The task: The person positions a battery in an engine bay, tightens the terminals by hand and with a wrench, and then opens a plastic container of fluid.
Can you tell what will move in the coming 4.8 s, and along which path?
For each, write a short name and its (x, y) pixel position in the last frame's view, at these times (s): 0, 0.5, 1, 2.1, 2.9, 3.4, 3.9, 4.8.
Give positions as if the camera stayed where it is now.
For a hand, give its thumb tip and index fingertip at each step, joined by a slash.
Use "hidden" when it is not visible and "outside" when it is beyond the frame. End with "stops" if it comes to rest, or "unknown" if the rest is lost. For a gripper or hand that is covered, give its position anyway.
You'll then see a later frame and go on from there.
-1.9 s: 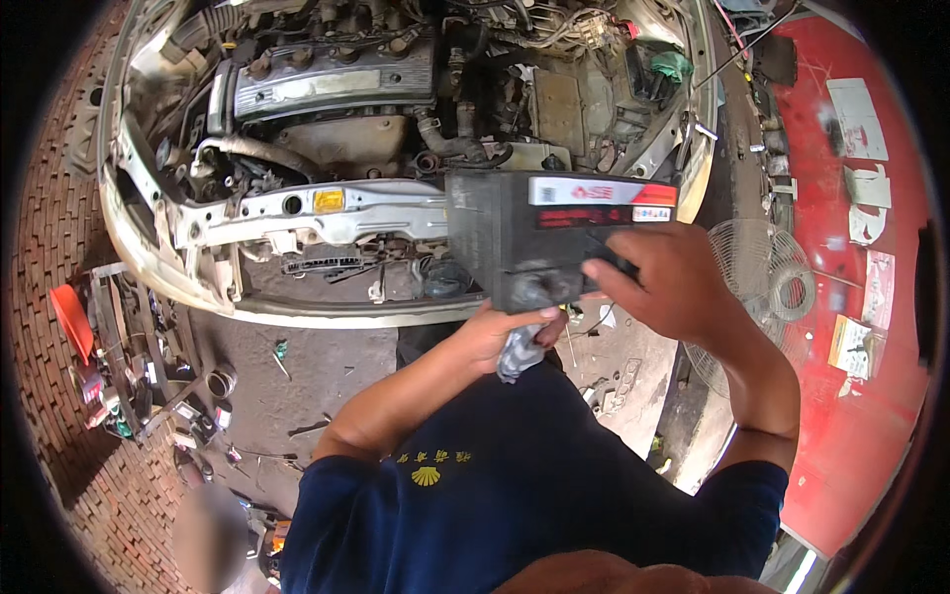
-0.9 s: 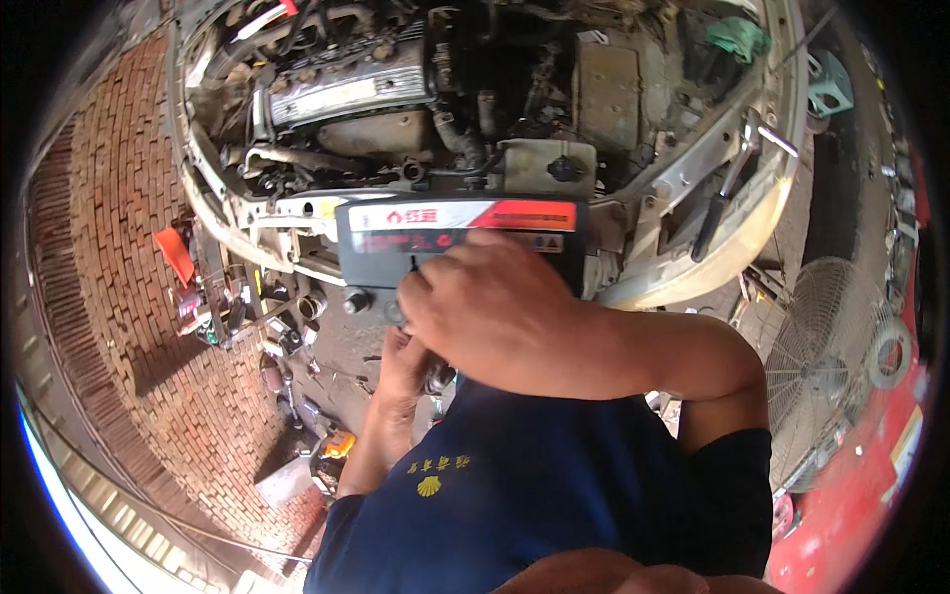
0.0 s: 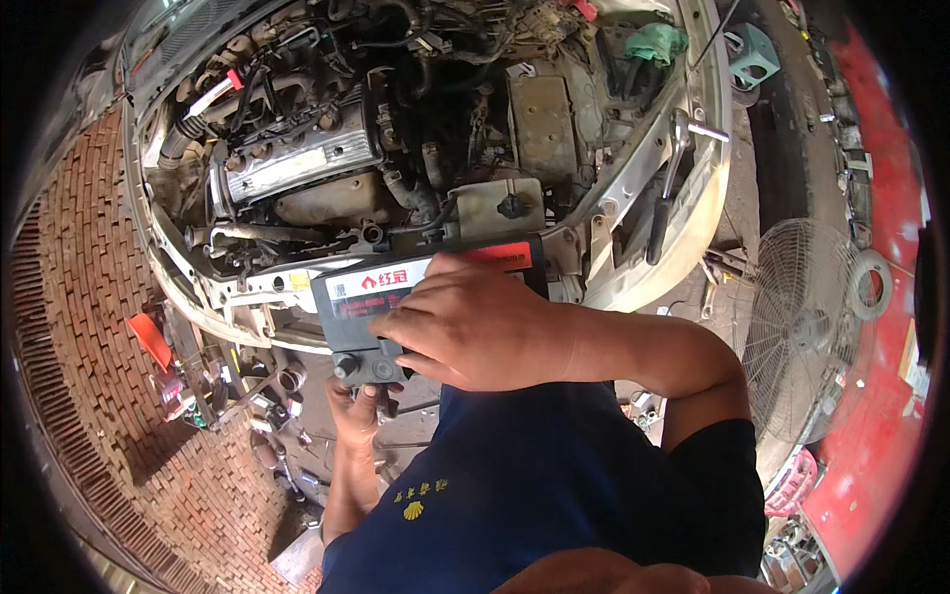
black car battery with red and white label: (430, 309) (433, 313) (438, 313) (538, 74) (555, 82) (550, 94) (542, 98) (559, 96)
grey and white striped rag: (386, 404) hidden hidden (570, 192) hidden hidden hidden (489, 163)
left hand: (368, 381)/(383, 371) (372, 383)/(362, 371) (381, 386)/(382, 368) (583, 196)/(517, 124) (585, 165)/(541, 116) (572, 170)/(532, 123) (563, 176)/(526, 130) (485, 102)/(478, 85)
right hand: (411, 363)/(388, 330) (418, 367)/(414, 335) (410, 352)/(367, 315) (568, 19)/(555, 13) (570, 43)/(566, 37) (566, 62)/(563, 60) (557, 71)/(552, 69) (536, 175)/(545, 140)

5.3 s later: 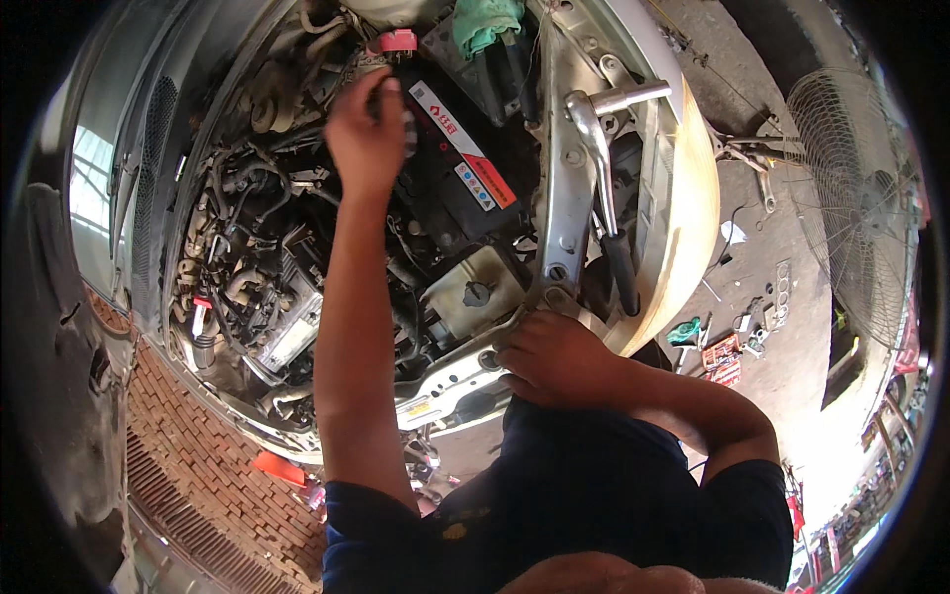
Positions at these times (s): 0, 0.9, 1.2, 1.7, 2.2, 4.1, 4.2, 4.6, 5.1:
grey and white striped rag: (404, 134) (361, 260) (468, 391) (536, 408) (732, 277) hidden hidden hidden (543, 27)
left hand: (393, 83)/(385, 73) (317, 237)/(320, 229) (444, 402)/(450, 373) (443, 322)/(423, 282) (466, 320)/(453, 286) (485, 239)/(475, 180) (478, 240)/(462, 189) (445, 299)/(457, 285) (553, 220)/(563, 215)
right hand: (514, 381)/(508, 362) (510, 363)/(501, 338) (479, 420)/(452, 355) (538, 429)/(538, 397) (745, 293)/(770, 249) unknown

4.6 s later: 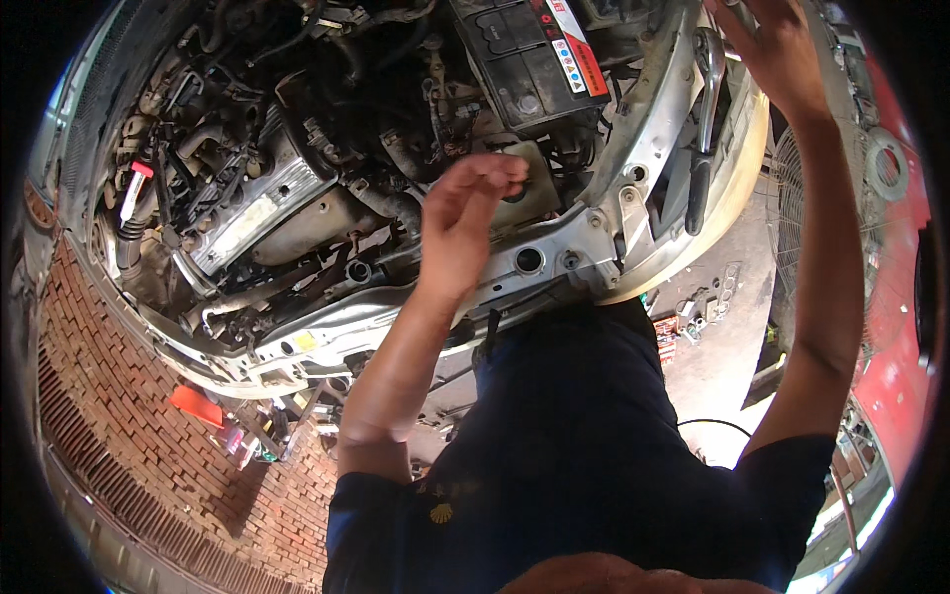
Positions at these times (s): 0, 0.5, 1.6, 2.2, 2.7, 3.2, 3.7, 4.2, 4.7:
left hand: (498, 174)/(513, 161) (573, 144)/(579, 144) (571, 140)/(570, 134) (576, 146)/(572, 136) (583, 158)/(577, 147) (586, 159)/(579, 144) (588, 141)/(587, 120) (612, 117)/(603, 108) (622, 106)/(621, 104)
right hand: (714, 10)/outside (717, 73)/(728, 33) (717, 85)/(727, 45) (722, 84)/(727, 45) (723, 91)/(729, 55) (720, 85)/(721, 53) (649, 102)/(638, 62) (605, 53)/(606, 53) (600, 84)/(608, 58)

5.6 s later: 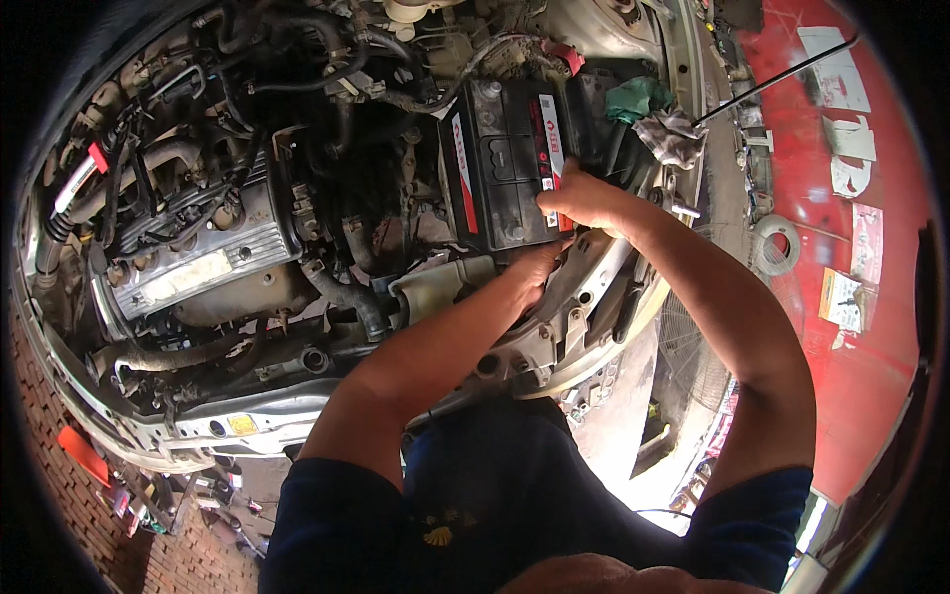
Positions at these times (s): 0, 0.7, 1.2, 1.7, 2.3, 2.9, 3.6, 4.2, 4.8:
left hand: (578, 234)/(574, 230) (573, 232)/(574, 228) (572, 236)/(576, 233) (555, 240)/(554, 234) (533, 286)/(529, 277) (524, 326)/(517, 294) (472, 340)/(467, 311) (449, 344)/(449, 315) (449, 335)/(447, 309)
right hand: (536, 204)/(552, 189) (518, 160)/(533, 178) (517, 164)/(552, 180) (533, 171)/(553, 193) (557, 183)/(558, 178) (558, 152)/(557, 150) (566, 122)/(554, 109) (579, 111)/(563, 99) (563, 123)/(557, 115)

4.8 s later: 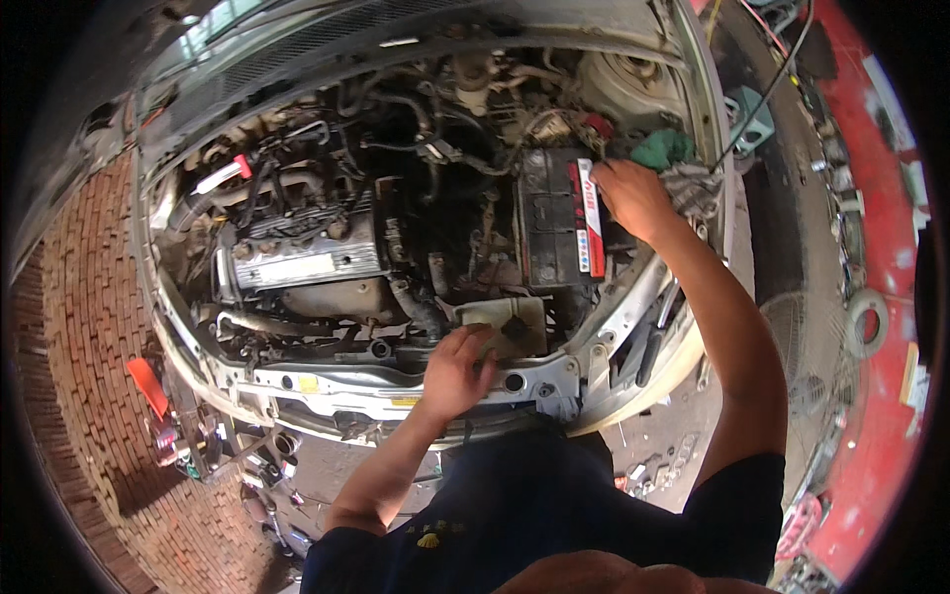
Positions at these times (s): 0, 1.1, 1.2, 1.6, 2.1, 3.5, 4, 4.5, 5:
grey and white striped rag: (693, 190) (693, 190) (693, 190) (693, 190) (693, 190) hidden (666, 192) (788, 215) (660, 172)
green rag: (662, 148) (662, 148) (662, 148) (662, 148) (662, 148) (662, 148) (662, 148) (662, 148) (637, 130)
left hand: (490, 354)/(492, 331) (505, 350)/(501, 328) (496, 352)/(494, 331) (494, 352)/(495, 332) (498, 334)/(501, 314) (615, 220)/(609, 206) (604, 207)/(601, 204) stops
right hand: (609, 188)/(604, 180) (624, 185)/(624, 183) (609, 188)/(609, 185) (592, 202)/(591, 192) (583, 199)/(581, 192) (622, 195)/(625, 170) (661, 192)/(670, 169) (773, 193)/(771, 163) (642, 131)/(651, 125)

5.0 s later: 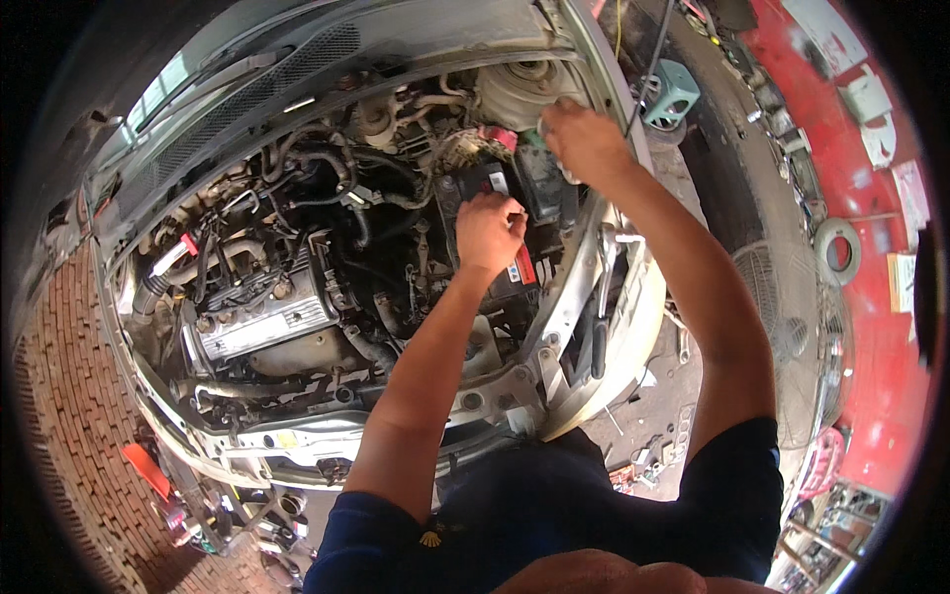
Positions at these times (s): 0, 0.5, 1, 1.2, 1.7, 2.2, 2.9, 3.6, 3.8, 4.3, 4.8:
left hand: (523, 216)/(518, 214) (531, 219)/(525, 217) (529, 220)/(527, 214) (516, 212)/(509, 207) (508, 210)/(508, 202) (512, 216)/(511, 203) (513, 216)/(510, 202) (430, 410)/(421, 399) (428, 448)/(423, 437) (423, 462)/(420, 453) (451, 505)/(446, 496)
right hand: (546, 131)/(554, 122) (520, 14)/(546, 2) (598, 225)/(601, 200) (618, 294)/(620, 277) (595, 332)/(598, 314) (593, 333)/(596, 313) (592, 334)/(596, 315) (605, 321)/(610, 303) (649, 305)/(655, 289) (573, 453)/(562, 448) (539, 458)/(534, 452)

